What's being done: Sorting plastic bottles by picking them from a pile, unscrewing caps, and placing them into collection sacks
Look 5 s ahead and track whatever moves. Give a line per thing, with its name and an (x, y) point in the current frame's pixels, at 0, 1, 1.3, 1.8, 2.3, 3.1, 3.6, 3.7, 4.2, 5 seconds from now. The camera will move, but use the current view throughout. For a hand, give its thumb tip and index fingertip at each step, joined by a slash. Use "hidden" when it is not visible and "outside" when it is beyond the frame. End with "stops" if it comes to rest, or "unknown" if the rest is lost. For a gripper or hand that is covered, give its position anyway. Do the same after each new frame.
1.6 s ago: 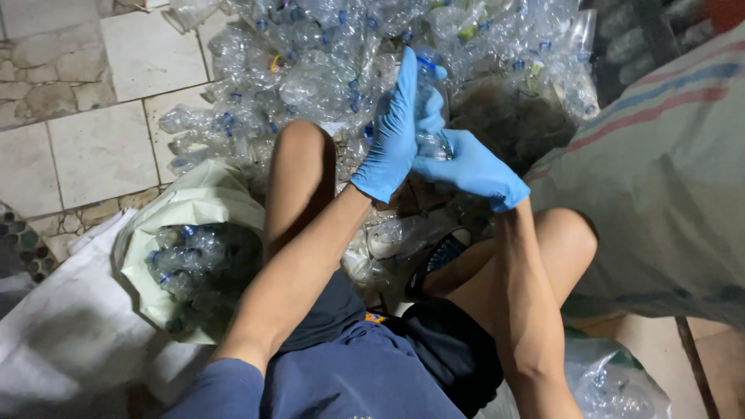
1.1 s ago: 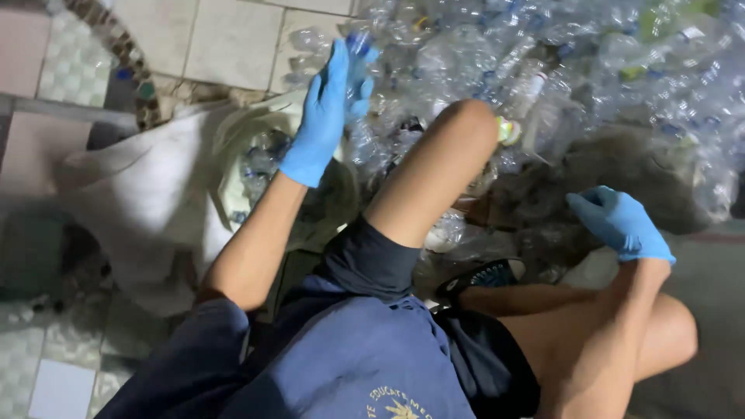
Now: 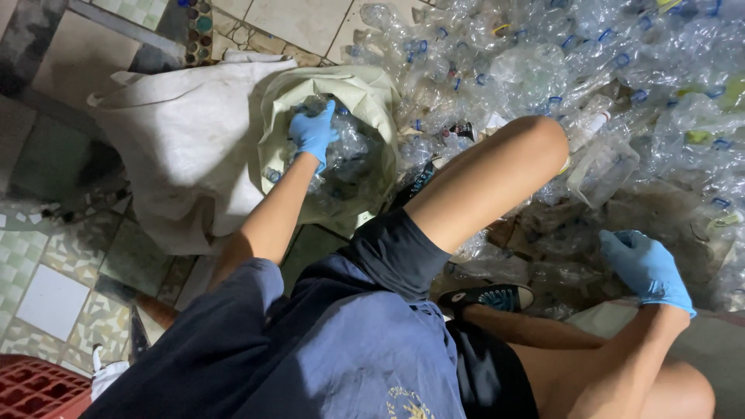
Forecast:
pale green woven sack: (329, 145) (331, 147) (323, 145) (313, 142) (286, 114) (289, 106) (298, 100) (303, 98) (293, 110) (293, 110)
left hand: (331, 102)/(326, 115) (297, 135)/(295, 137) (281, 188)/(268, 182) (257, 186)/(241, 156) (132, 132)/(126, 122) (239, 120)/(227, 98) (269, 179)/(261, 80) (272, 163)/(258, 71) (387, 137)/(380, 121) (618, 109)/(598, 97)
right hand: (608, 242)/(613, 246) (543, 116)/(546, 110) (365, 137)/(366, 126) (373, 96)/(363, 78) (403, 38)/(400, 14) (389, 108)/(373, 40) (376, 100)/(370, 40) (363, 93)/(372, 49) (667, 63)/(651, 65) (598, 211)/(593, 213)

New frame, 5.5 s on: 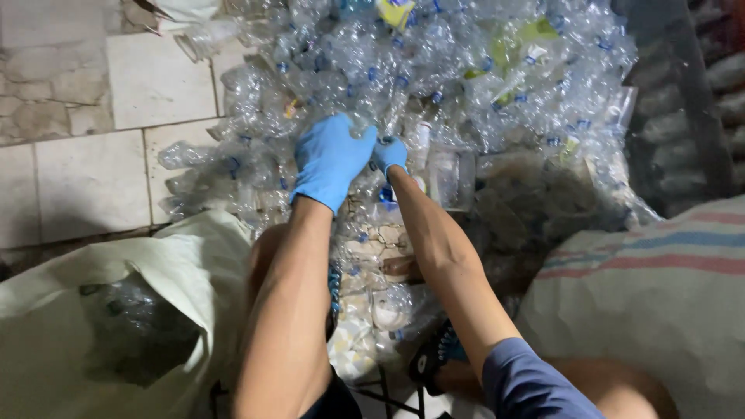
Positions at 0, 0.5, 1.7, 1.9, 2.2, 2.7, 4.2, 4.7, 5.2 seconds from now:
clear crumpled plastic bottle with blue neck ring: (393, 122) (428, 121) (486, 251) (493, 285) (509, 302) (466, 246) (512, 277) (486, 261) (494, 280)
left hand: (374, 131)/(353, 131) (378, 125)/(363, 124) (500, 214)/(490, 225) (517, 231)/(512, 257) (528, 240)/(519, 269) (459, 195)/(461, 201) (513, 226)/(514, 260) (498, 206)/(482, 223) (539, 251)/(511, 276)
right hand: (371, 141)/(380, 141) (419, 125)/(423, 127) (472, 292)/(474, 286) (514, 293)/(479, 311) (552, 307)/(513, 305) (454, 308)/(540, 265) (538, 287)/(515, 295) (498, 292)/(501, 294) (525, 267)/(498, 289)

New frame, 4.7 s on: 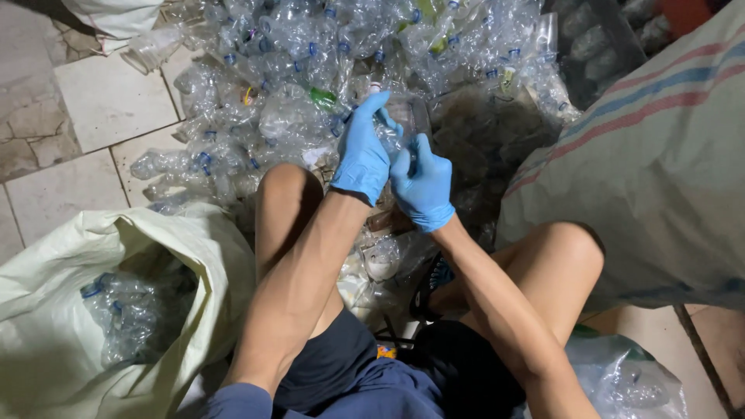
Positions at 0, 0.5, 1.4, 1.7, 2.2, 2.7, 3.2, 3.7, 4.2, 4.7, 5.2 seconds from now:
clear crumpled plastic bottle with blue neck ring: (392, 136) (395, 141) (399, 146) (407, 132) (404, 130) (382, 154) (84, 337) (115, 325) hidden hidden hidden
left hand: (391, 92)/(386, 112) (403, 90)/(394, 118) (391, 98)/(382, 112) (395, 91)/(383, 114) (395, 92)/(380, 119) (374, 106)/(362, 128) (47, 284)/(58, 315) (113, 288)/(117, 287) (128, 315)/(120, 297) (364, 126)/(353, 107) (363, 145)/(335, 129)
right hand: (401, 149)/(408, 157) (424, 134)/(412, 161) (388, 157)/(410, 133) (423, 133)/(421, 145) (422, 115)/(414, 161) (443, 130)/(412, 175) (455, 179)/(471, 191) (443, 178)/(454, 189) (412, 201)/(429, 194) (414, 183)/(422, 188) (410, 82)/(418, 88)

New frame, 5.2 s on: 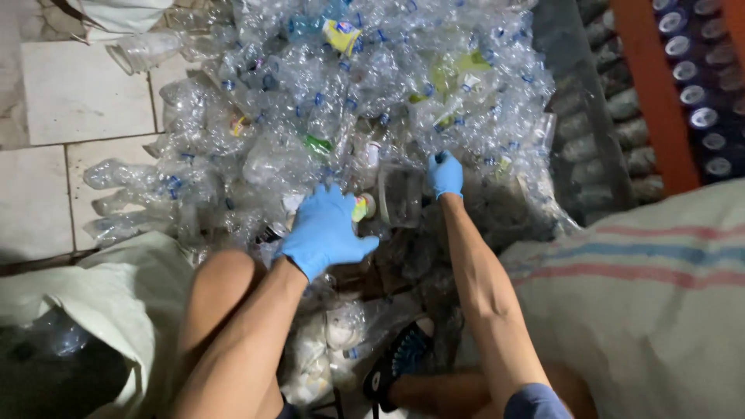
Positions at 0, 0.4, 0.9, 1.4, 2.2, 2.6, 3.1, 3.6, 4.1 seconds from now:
clear crumpled plastic bottle with blue neck ring: hidden (421, 120) (490, 196) (424, 336) outside (402, 352) outside outside outside
left hand: (375, 242)/(347, 209) (370, 245)/(348, 213) (403, 212)/(378, 200) (453, 269)/(445, 283) (513, 414)/outside (423, 309)/(418, 322) outside outside (438, 388)/(414, 410)
right hand: (429, 155)/(434, 160) (419, 115)/(422, 111) (484, 198)/(495, 197) (480, 393)/(451, 354) outside (384, 361)/(392, 361) outside outside outside

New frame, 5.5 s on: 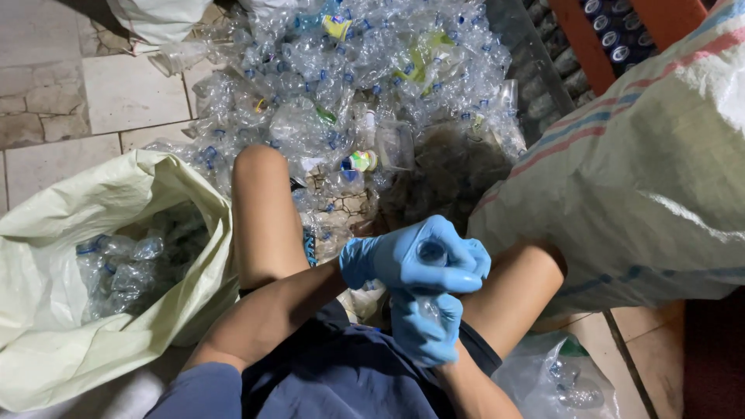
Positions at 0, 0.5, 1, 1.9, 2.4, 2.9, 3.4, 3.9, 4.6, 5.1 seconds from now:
clear crumpled plastic bottle with blue neck ring: (430, 291) (416, 262) (395, 247) (400, 260) (429, 302) (425, 265) (396, 224) (393, 229) (399, 276) (393, 252)
left hand: (465, 290)/(457, 293) (447, 227)/(425, 252) (416, 207)/(398, 235) (393, 187)/(372, 214) (466, 252)/(429, 247) (468, 232)/(434, 252) (388, 181)/(382, 195) (388, 174)/(368, 199) (419, 241)/(381, 234) (421, 224)/(386, 227)
right hand: (437, 299)/(429, 309) (423, 260)/(415, 278) (390, 248)/(388, 268) (395, 248)/(389, 256) (440, 327)/(416, 334) (390, 284)/(393, 272) (394, 218)/(394, 222) (386, 246)/(394, 249) (432, 302)/(416, 314) (369, 264)/(377, 275)

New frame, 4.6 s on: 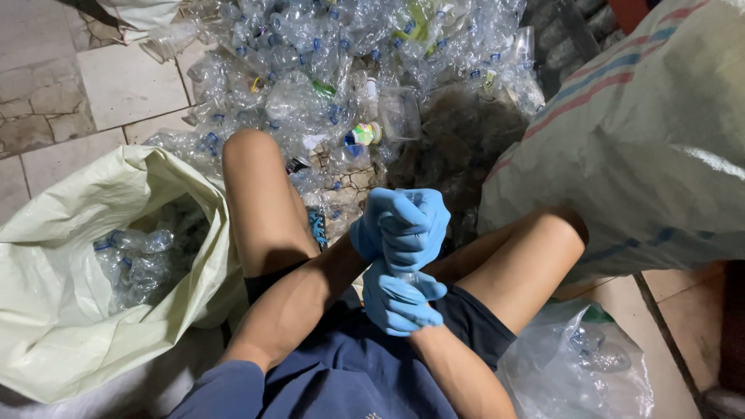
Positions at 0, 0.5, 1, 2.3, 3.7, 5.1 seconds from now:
clear crumpled plastic bottle with blue neck ring: (404, 262) (402, 231) (383, 207) (326, 205) hidden hidden
left hand: (419, 226)/(380, 220) (429, 200)/(392, 207) (382, 171)/(377, 183) (307, 191)/(315, 181) (301, 167)/(306, 180) (351, 112)/(335, 133)
right hand: (444, 284)/(426, 299) (379, 245)/(388, 255) (374, 221)/(378, 225) (328, 231)/(335, 211) (355, 94)/(357, 104) (409, 66)/(413, 67)

